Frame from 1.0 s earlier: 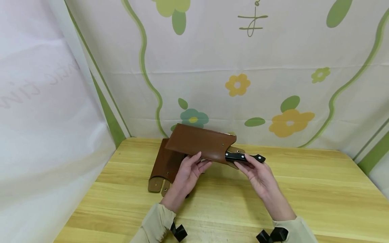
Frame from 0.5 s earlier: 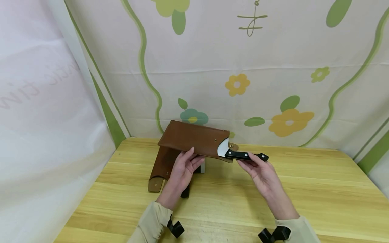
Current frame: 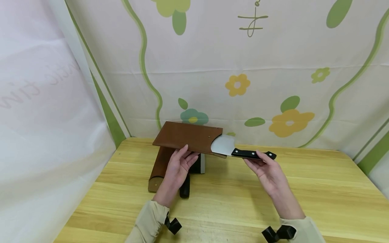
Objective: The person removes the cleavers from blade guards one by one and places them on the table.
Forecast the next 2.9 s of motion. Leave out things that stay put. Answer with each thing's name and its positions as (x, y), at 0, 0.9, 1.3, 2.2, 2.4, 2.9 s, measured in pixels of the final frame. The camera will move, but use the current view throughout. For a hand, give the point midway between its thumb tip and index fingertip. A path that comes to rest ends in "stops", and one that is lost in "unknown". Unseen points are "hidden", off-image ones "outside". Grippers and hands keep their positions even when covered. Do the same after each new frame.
brown leather blade guard: (187, 138) (176, 133) (171, 132) (167, 130) (168, 132) (176, 133)
silver cleaver with black handle: (225, 146) (233, 142) (234, 141) (238, 136) (238, 132) (235, 131)
left hand: (187, 146) (172, 140) (167, 139) (165, 140) (166, 141) (171, 143)
right hand: (257, 152) (267, 150) (270, 149) (278, 154) (277, 154) (266, 157)

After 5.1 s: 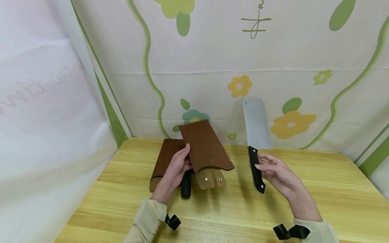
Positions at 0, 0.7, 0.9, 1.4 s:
brown leather blade guard: (204, 147) (209, 149) (210, 151) (213, 154)
silver cleaver with black handle: (257, 136) (257, 141) (257, 142) (255, 144)
left hand: (193, 148) (202, 155) (202, 157) (206, 157)

